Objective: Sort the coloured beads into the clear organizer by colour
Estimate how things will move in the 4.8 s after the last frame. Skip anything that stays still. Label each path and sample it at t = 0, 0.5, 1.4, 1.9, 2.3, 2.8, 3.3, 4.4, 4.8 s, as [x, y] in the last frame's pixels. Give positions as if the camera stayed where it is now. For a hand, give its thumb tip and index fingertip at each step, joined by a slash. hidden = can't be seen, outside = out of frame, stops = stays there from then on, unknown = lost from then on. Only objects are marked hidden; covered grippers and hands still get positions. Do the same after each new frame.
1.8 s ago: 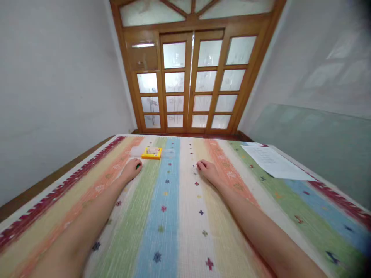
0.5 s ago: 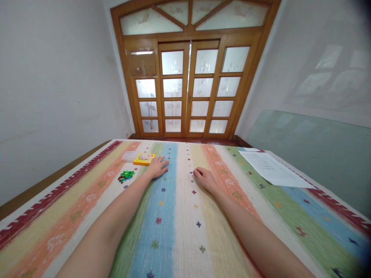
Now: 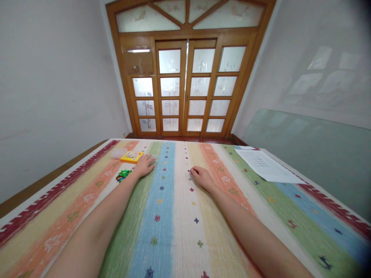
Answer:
left hand: [154, 165]/[156, 160] [168, 176]/[168, 170] [174, 184]/[173, 173] [175, 187]/[175, 175] [177, 191]/[176, 176] [178, 193]/[178, 177] [179, 192]/[179, 177] [173, 185]/[177, 176] [176, 187]/[178, 176]
right hand: [192, 170]/[191, 174] [187, 175]/[187, 176] [188, 180]/[186, 178] [184, 185]/[183, 178] [182, 190]/[182, 176] [180, 193]/[181, 176] [180, 193]/[180, 177] [183, 186]/[179, 177] [182, 188]/[178, 177]

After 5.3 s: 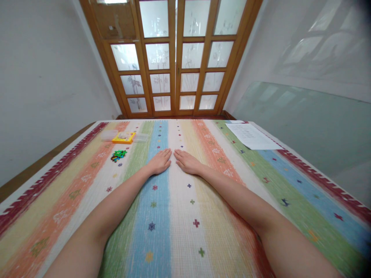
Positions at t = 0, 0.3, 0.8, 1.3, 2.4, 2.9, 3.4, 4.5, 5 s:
pile of coloured beads: [118, 156] [118, 156] [118, 156] [118, 156] [118, 156] [124, 153] [153, 152] [173, 155] [173, 155]
left hand: [171, 162]/[173, 152] [171, 162]/[172, 152] [172, 164]/[173, 153] [172, 163]/[172, 153] [148, 155]/[150, 150] [123, 149]/[128, 150] [153, 146]/[156, 149] [116, 137]/[112, 136] unknown

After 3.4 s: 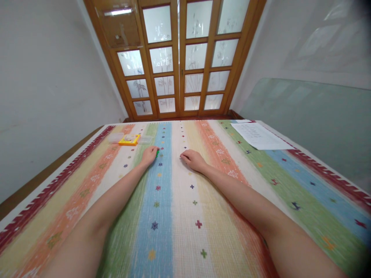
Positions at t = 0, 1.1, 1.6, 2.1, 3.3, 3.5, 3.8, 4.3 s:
pile of coloured beads: [157, 154] [176, 156] stops
yellow hinged box: [129, 140] [129, 140] [129, 140] [145, 139] [185, 139] stops
clear hinged plastic box: [146, 140] [146, 140] [146, 140] [162, 139] [203, 138] stops
clear plastic organizer case: [115, 137] hidden hidden [131, 137] [169, 137] [168, 137] [165, 137] [165, 137]
small translucent white box: [130, 137] [130, 137] [130, 137] [147, 136] [186, 136] stops
left hand: [156, 148]/[160, 150] [122, 139]/[118, 138] unknown
right hand: [182, 156]/[180, 159] [189, 150]/[187, 154] [188, 151]/[187, 155] [188, 152]/[187, 155] [187, 151]/[188, 155] [187, 150]/[188, 155] [189, 149]/[188, 150] [194, 140]/[193, 137]

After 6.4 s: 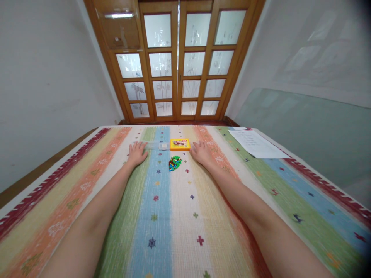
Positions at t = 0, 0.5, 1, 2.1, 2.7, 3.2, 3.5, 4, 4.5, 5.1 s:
left hand: [147, 153]/[147, 144] [146, 152]/[147, 146] [147, 154]/[148, 146] [139, 152]/[138, 146] [141, 152]/[139, 145] [153, 156]/[153, 147] [153, 156]/[153, 148] [156, 156]/[156, 147] [156, 156]/[155, 147] [140, 150]/[135, 144]
right hand: [191, 150]/[194, 144] [191, 151]/[192, 145] [188, 152]/[187, 146] [189, 152]/[188, 146] [186, 153]/[185, 146] [184, 154]/[181, 149] [186, 153]/[181, 148] stops

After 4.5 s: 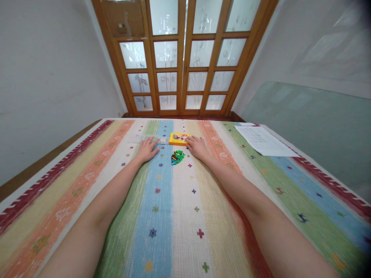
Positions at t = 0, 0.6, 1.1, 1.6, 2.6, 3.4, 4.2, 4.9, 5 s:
clear hinged plastic box: hidden hidden hidden [198, 142] [175, 148] [181, 152] [181, 138] [199, 140] [198, 140]
left hand: [159, 149]/[159, 140] [143, 143]/[139, 137] [143, 143]/[139, 136] [158, 147]/[160, 140] [175, 152]/[172, 137] [178, 157]/[176, 139] [172, 150]/[166, 136] [171, 156]/[172, 149] [171, 156]/[172, 149]
right hand: [188, 145]/[185, 141] [188, 145]/[184, 140] [193, 142]/[190, 138] [201, 145]/[199, 139] [178, 153]/[177, 149] [187, 139]/[186, 141] [188, 146]/[188, 147] [200, 146]/[202, 146] [196, 144]/[198, 144]

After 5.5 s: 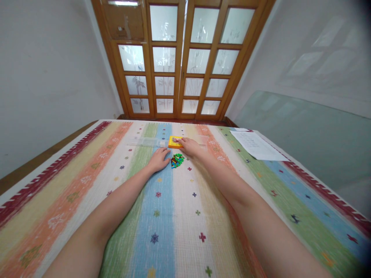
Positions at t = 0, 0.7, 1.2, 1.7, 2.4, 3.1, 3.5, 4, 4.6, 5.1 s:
left hand: [171, 159]/[172, 152] [172, 159]/[173, 150] [172, 158]/[173, 150] [172, 158]/[173, 149] [172, 157]/[174, 153] [173, 157]/[173, 152] [173, 157]/[174, 152] [168, 154]/[170, 149] [162, 148]/[163, 141] [162, 150]/[164, 143]
right hand: [180, 148]/[178, 141] [186, 135]/[187, 132] [191, 130]/[189, 127] [194, 129]/[191, 126] [187, 128]/[186, 124] [199, 150]/[196, 147] [192, 153]/[189, 150] [190, 149]/[188, 150] stops

